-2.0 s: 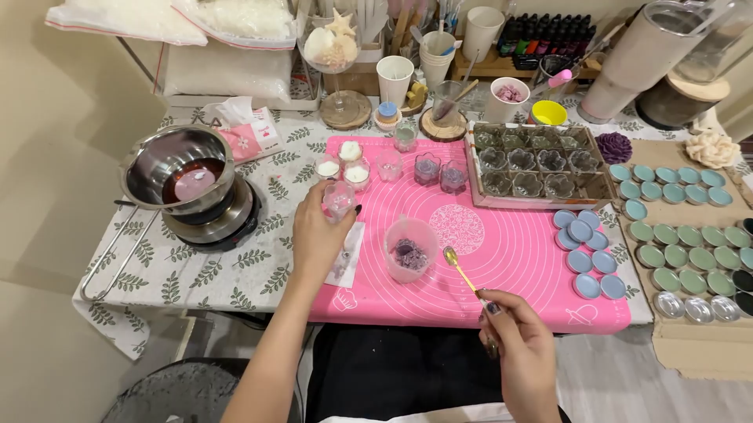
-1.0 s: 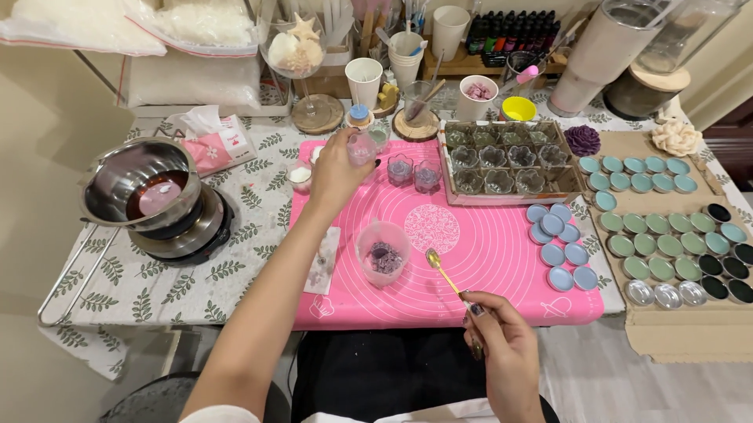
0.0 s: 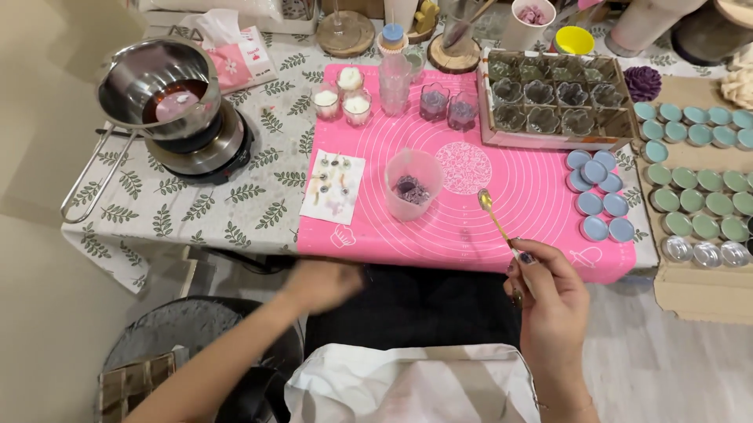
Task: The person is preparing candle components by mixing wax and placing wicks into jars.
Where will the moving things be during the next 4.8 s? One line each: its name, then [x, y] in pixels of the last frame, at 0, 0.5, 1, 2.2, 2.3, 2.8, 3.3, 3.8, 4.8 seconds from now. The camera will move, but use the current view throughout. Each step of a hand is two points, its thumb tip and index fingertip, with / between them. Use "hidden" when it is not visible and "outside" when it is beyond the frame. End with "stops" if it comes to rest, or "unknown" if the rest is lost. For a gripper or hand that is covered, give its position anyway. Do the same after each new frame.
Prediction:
small gold spoon: [504, 234] [511, 236] [514, 227] [572, 237] [586, 234] [528, 225] [489, 219] [486, 222] [476, 213]
translucent plastic measuring cup: [413, 184] [413, 184] [426, 184] [396, 142] stops
flower-shaped glass jar with purple wax: [462, 113] [462, 113] [462, 113] hidden hidden [471, 221] [470, 219] [469, 218] [463, 219]
left hand: [358, 284]/[353, 276] [357, 284]/[341, 283] [433, 214]/[399, 139] [462, 113]/[461, 102] [472, 118]/[477, 88] [485, 236]/[464, 203] [491, 232]/[473, 204] [489, 231]/[469, 199] [485, 221]/[470, 205]
right hand: [529, 261]/[518, 244] [531, 262]/[526, 240] [535, 252]/[529, 231] [590, 268]/[567, 260] [603, 268]/[582, 257] [548, 249]/[546, 229] [507, 259]/[503, 226] [510, 270]/[501, 221] [502, 241]/[496, 218]

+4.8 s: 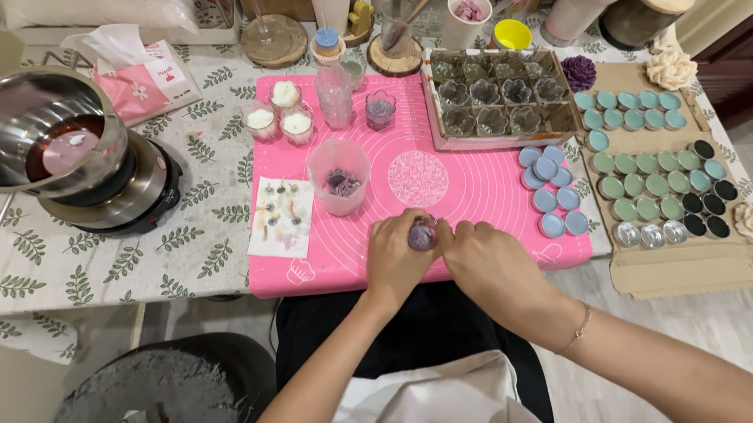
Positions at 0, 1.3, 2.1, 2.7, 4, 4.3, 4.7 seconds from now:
right hand: [464, 255]/[455, 232] [483, 278]/[464, 229] [472, 247]/[452, 233] [474, 275]/[462, 237] [473, 270]/[463, 227] [464, 250]/[463, 238] [471, 243]/[457, 229]

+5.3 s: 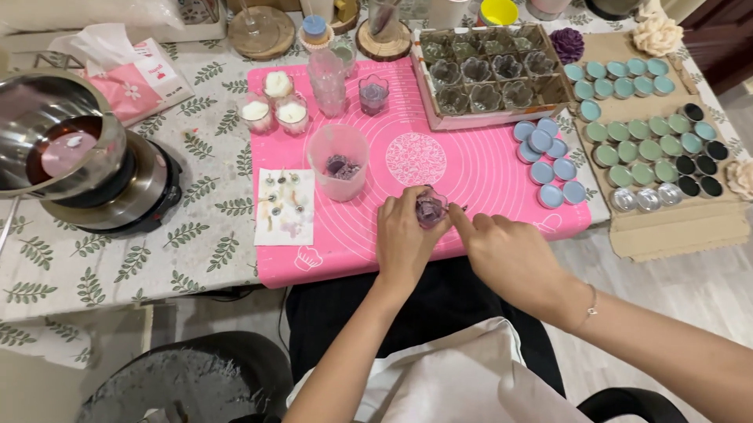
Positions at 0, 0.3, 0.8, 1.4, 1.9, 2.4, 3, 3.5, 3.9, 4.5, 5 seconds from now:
small gold spoon: [445, 208] [449, 212] [360, 126] [374, 140] [370, 136] [388, 147] [379, 154] [377, 160] [354, 146] [336, 174] [339, 180]
flower-shaped glass jar with purple wax: [429, 210] [428, 215] [309, 131] [309, 136] [320, 145] [315, 147] [306, 150] [303, 149] [276, 153] [303, 164] [311, 166]
left hand: [455, 217]/[427, 191] [450, 227]/[426, 195] [336, 154]/[292, 107] [330, 164]/[309, 111] [335, 171]/[322, 121] [325, 170]/[312, 118] [329, 175]/[309, 124] [329, 171]/[308, 125] [245, 140]/[283, 139] [270, 139]/[313, 156] [284, 142]/[318, 167]
right hand: [481, 244]/[459, 204] [479, 237]/[459, 206] [395, 147]/[374, 127] [406, 161]/[382, 137] [404, 156]/[381, 132] [410, 161]/[393, 144] [399, 168]/[386, 154] [397, 177]/[384, 158] [395, 167]/[376, 148] [369, 208]/[356, 179] [363, 209]/[349, 180]

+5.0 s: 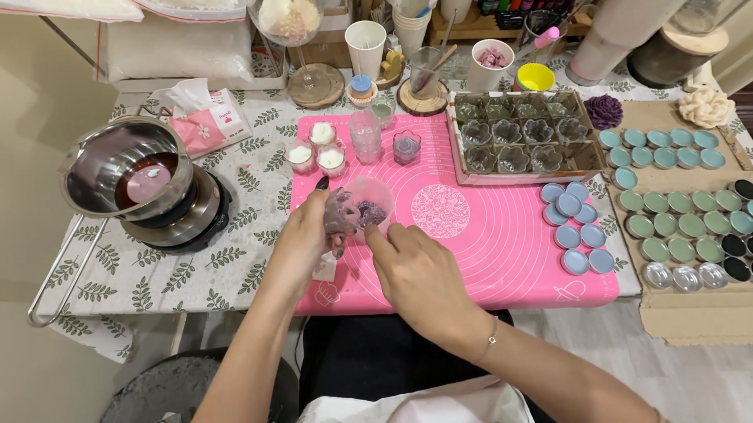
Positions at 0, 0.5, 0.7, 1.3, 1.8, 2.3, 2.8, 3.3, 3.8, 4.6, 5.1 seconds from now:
small gold spoon: [362, 229] [373, 228] [392, 227] [404, 224] [399, 210] [362, 218] [369, 225] [365, 224] [374, 213] [380, 228] [388, 218]
flower-shaped glass jar with purple wax: [341, 213] [345, 216] [335, 215] [336, 215] [325, 209] [335, 213] [330, 209] [345, 211] [347, 207] [354, 216] [333, 209]
left hand: [321, 190]/[348, 213] [325, 198]/[347, 214] [315, 197]/[327, 210] [313, 203]/[325, 216] [298, 205]/[321, 191] [312, 202]/[337, 200] [308, 208]/[328, 197] [326, 209]/[337, 195] [327, 207]/[332, 199] [350, 222]/[352, 198] [329, 211]/[328, 192]
right hand: [381, 257]/[371, 231] [387, 255]/[382, 229] [404, 242]/[398, 228] [423, 235]/[409, 233] [418, 226]/[404, 214] [384, 248]/[371, 221] [388, 252]/[379, 228] [379, 255]/[373, 227] [387, 240]/[380, 217] [396, 254]/[391, 232] [399, 235]/[394, 221]

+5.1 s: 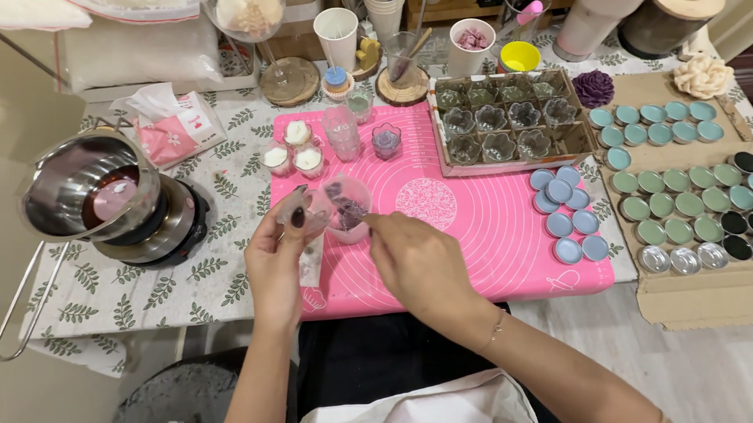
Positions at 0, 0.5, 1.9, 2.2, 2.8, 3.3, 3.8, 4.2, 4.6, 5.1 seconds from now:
small gold spoon: [361, 220] [370, 223] [374, 230] [377, 234] [411, 237] [533, 241] [501, 244] [477, 244] [461, 244] [450, 235]
flower-shaped glass jar with purple wax: [304, 213] [284, 220] [318, 93] [333, 108] stops
flower-shaped glass jar with purple wax: [386, 142] [386, 142] [386, 142] [386, 142] [420, 196] [457, 254] [441, 238] [439, 238] stops
left hand: [300, 214]/[300, 193] [251, 219]/[293, 195] [338, 112]/[312, 79] [347, 121]/[322, 89] [379, 167]/[383, 138] [469, 281]/[440, 247] [457, 263]/[425, 214] [458, 259]/[429, 205] [458, 253]/[436, 219] [460, 254]/[437, 222]
right hand: [374, 237]/[369, 222] [385, 235]/[378, 223] [392, 247]/[386, 230] [392, 247]/[384, 232] [427, 257]/[419, 239] [549, 268]/[544, 246] [520, 269]/[514, 248] [498, 276]/[487, 246] [481, 282]/[471, 246] [482, 277]/[464, 234]

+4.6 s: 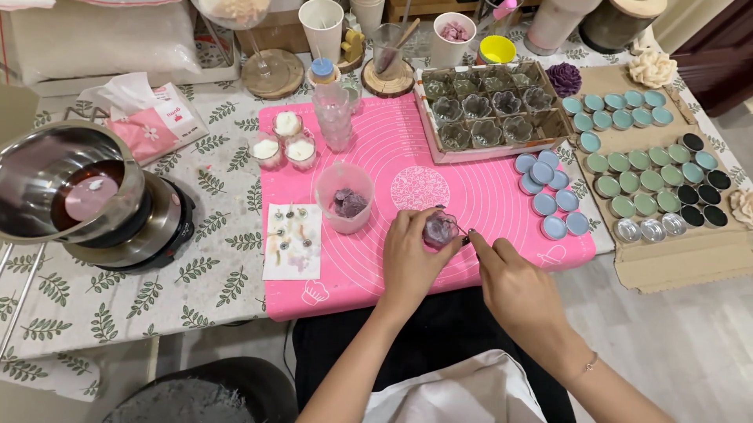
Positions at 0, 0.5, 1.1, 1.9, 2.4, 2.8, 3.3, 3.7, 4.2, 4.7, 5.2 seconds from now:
small gold spoon: [462, 231] [452, 223] [454, 224] [452, 218] [446, 216] [445, 217] [457, 234] [460, 233] [455, 222] [450, 218] [448, 216]
right hand: [485, 267]/[473, 233] [486, 261]/[465, 222] [465, 245]/[463, 226] [486, 232]/[472, 225] [470, 214]/[468, 214] [460, 214]/[459, 215] [481, 251]/[471, 236] [480, 254]/[471, 238] [473, 238]/[472, 227] [464, 226]/[464, 218] [458, 211]/[461, 210]

